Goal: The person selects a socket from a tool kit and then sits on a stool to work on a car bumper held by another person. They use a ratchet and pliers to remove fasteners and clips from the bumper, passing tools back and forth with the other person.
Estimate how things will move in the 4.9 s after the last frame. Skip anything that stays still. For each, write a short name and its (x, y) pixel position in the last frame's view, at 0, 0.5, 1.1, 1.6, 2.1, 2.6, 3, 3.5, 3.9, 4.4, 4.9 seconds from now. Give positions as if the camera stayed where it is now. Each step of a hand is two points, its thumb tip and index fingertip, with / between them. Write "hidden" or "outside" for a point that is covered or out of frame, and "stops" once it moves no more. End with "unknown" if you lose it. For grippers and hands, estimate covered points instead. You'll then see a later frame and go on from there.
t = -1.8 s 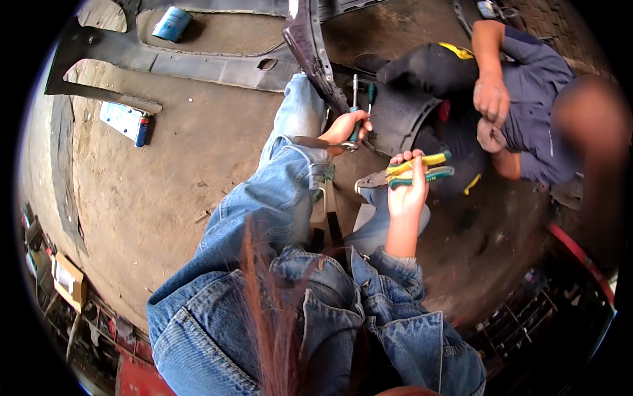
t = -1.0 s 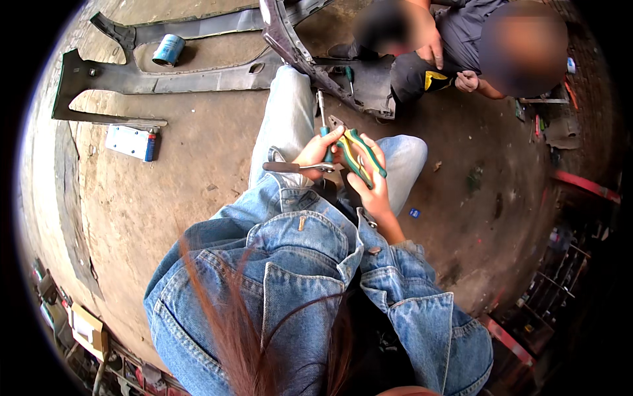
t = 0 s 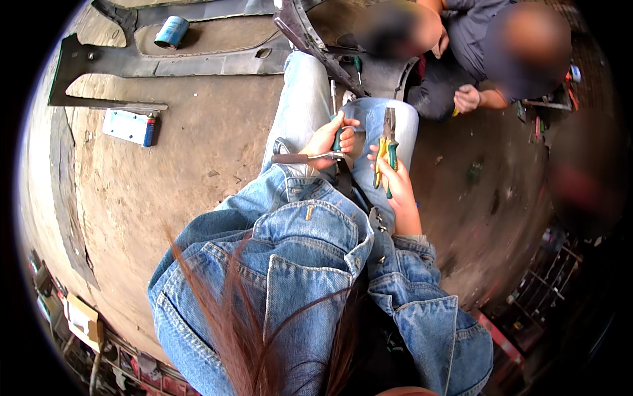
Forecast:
green and yellow pliers: (387, 150) (372, 92) (351, 96) (340, 111) (334, 130) (336, 134) (341, 132) (352, 137) (354, 111) stops
ratchet with teal-handled socket driver: (337, 137) (330, 83) (327, 97) (317, 130) (311, 131) (315, 132) (305, 133) (315, 129) (314, 127) (309, 123) (305, 125)
left hand: (342, 112)/(357, 124) (334, 69)/(341, 75) (334, 89)/(336, 99) (327, 123)/(333, 129) (320, 126)/(325, 130) (325, 132)/(331, 131) (312, 121)/(316, 127) (321, 119)/(324, 125) (319, 118)/(323, 122) (313, 116)/(316, 120) (311, 117)/(314, 122)
right hand: (380, 159)/(376, 149) (366, 99)/(363, 96) (345, 99)/(342, 102) (335, 126)/(329, 128) (328, 141)/(324, 141) (329, 143)/(327, 145) (337, 148)/(340, 153) (346, 151)/(345, 154) (346, 114)/(346, 122) stops

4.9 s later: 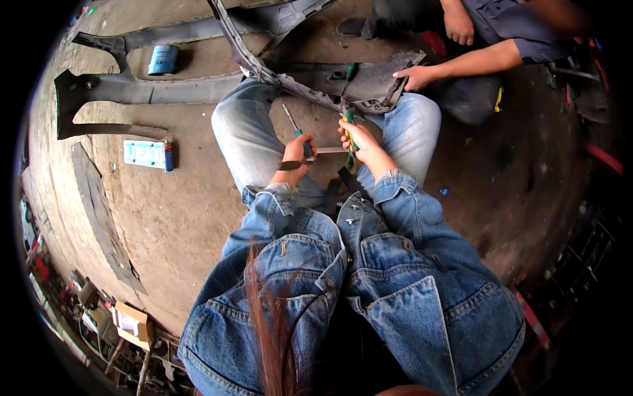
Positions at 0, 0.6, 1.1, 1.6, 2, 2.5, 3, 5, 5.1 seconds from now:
green and yellow pliers: (347, 121) (347, 122) (345, 119) (341, 111) (342, 103) (347, 113) (359, 111) (318, 198) (317, 181)
ratchet with teal-handled socket driver: (303, 144) (304, 140) (298, 137) (292, 138) (286, 143) (286, 147) (277, 114) (275, 160) (267, 166)
dark plastic car bumper: (295, 87) (295, 87) (299, 90) (308, 89) (301, 87) (289, 89) (281, 100) stops
left hand: (307, 134)/(312, 138) (309, 133)/(313, 136) (305, 130)/(307, 134) (298, 130)/(301, 134) (295, 137)/(296, 141) (290, 136)/(293, 139) (283, 106)/(286, 107) (274, 152)/(287, 146) (265, 157)/(277, 151)
right hand: (341, 120)/(341, 128) (341, 120)/(342, 129) (341, 117)/(342, 126) (334, 107)/(333, 114) (338, 95)/(336, 103) (344, 103)/(344, 112) (353, 106)/(353, 112) (317, 218)/(312, 206) (314, 199)/(312, 191)

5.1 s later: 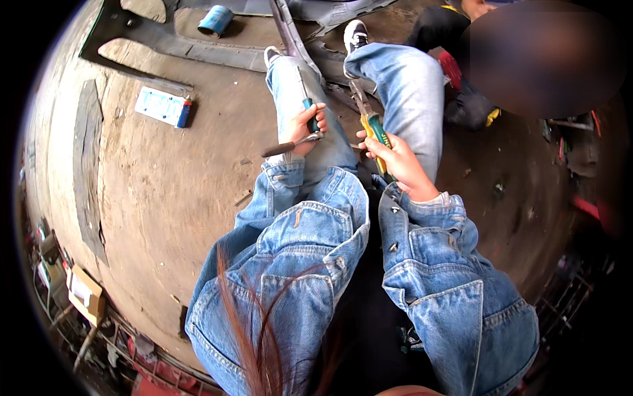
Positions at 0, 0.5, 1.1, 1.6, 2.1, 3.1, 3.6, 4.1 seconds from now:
green and yellow pliers: (372, 125) (343, 70) (304, 97) (314, 99) (329, 88) (317, 85) (319, 85) (325, 77)
ratchet with teal-handled socket driver: (311, 116) (300, 102) (288, 65) (294, 68) (283, 75) (288, 77) (285, 73) (293, 88)
dark plastic car bumper: (321, 79) (321, 79) (312, 80) (309, 87) (306, 84) (311, 84) (306, 82) (312, 74)
left hand: (313, 106)/(324, 106) (304, 87)/(311, 91) (298, 62)/(292, 70) (302, 69)/(293, 75) (293, 75)/(287, 79) (298, 76)/(291, 78) (294, 73)/(286, 77) (300, 90)/(297, 93)
right hand: (367, 140)/(361, 137) (334, 66)/(336, 73) (299, 102)/(307, 109) (307, 104)/(315, 111) (332, 94)/(337, 99) (316, 91)/(323, 95) (320, 90)/(325, 93) (322, 82)/(326, 86)

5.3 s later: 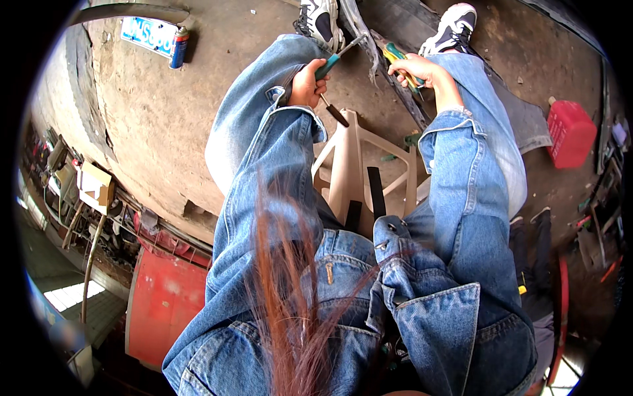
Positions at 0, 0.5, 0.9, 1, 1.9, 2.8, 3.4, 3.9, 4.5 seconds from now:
ratchet with teal-handled socket driver: (324, 67) (321, 40) (335, 35) (356, 43) (324, 16) (328, 56) (319, 51) (323, 49) (325, 44)
left hand: (324, 60)/(328, 67) (318, 40)/(311, 47) (330, 27)/(314, 41) (359, 45)/(342, 49) (319, 0)/(307, 14) (310, 56)/(314, 67) (307, 45)/(308, 58) (316, 46)/(315, 53) (314, 39)/(314, 54)

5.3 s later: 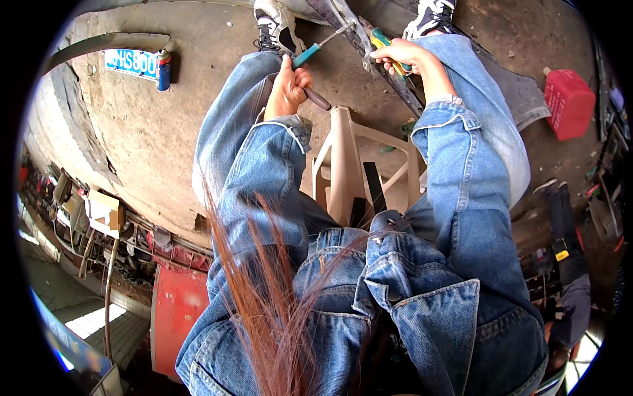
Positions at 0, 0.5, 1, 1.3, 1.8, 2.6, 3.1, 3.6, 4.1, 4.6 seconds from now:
green and yellow pliers: (386, 47) (383, 47) (379, 46) (380, 47) (378, 47) (380, 48) (384, 49) (382, 49) (376, 32) (383, 31)
ratchet with teal-handled socket driver: (306, 55) (313, 48) (306, 44) (313, 48) (307, 47) (310, 47) (302, 48) (295, 46) (299, 47) (309, 48)
left hand: (284, 52)/(299, 64) (312, 45)/(301, 54) (294, 41)/(292, 54) (317, 59)/(304, 51) (302, 45)/(303, 58) (311, 47)/(306, 59) (309, 54)/(296, 48) (303, 53)/(292, 50) (307, 52)/(294, 58) (315, 54)/(303, 65)
right hand: (370, 57)/(381, 63) (371, 59)/(381, 64) (365, 58)/(377, 64) (365, 60)/(377, 64) (364, 60)/(377, 64) (365, 60)/(379, 65) (373, 61)/(381, 60) (374, 58)/(378, 61) (371, 46)/(383, 55) (325, 60)/(318, 66)

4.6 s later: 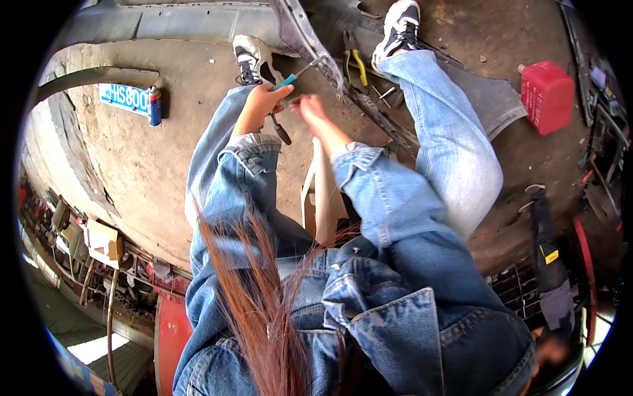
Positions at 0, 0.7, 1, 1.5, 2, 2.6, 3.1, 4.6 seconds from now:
green and yellow pliers: (353, 59) (353, 59) (353, 59) (353, 59) (348, 52) (347, 33) (369, 53) (358, 60)
ratchet with teal-handled socket driver: (284, 84) (287, 89) (280, 87) (280, 84) (272, 89) (268, 92) (268, 93) (280, 94)
left hand: (289, 89)/(280, 100) (293, 89)/(287, 100) (283, 90)/(282, 94) (283, 87)/(276, 87) (268, 90)/(264, 96) (264, 91)/(258, 101) (268, 94)/(258, 99) (279, 98)/(273, 101)
right hand: (300, 93)/(295, 99) (311, 103)/(310, 104) (322, 93)/(323, 104) (343, 75)/(356, 69) (338, 73)/(346, 69) (357, 43)/(355, 43) (374, 68)/(371, 68) (365, 70)/(365, 71)

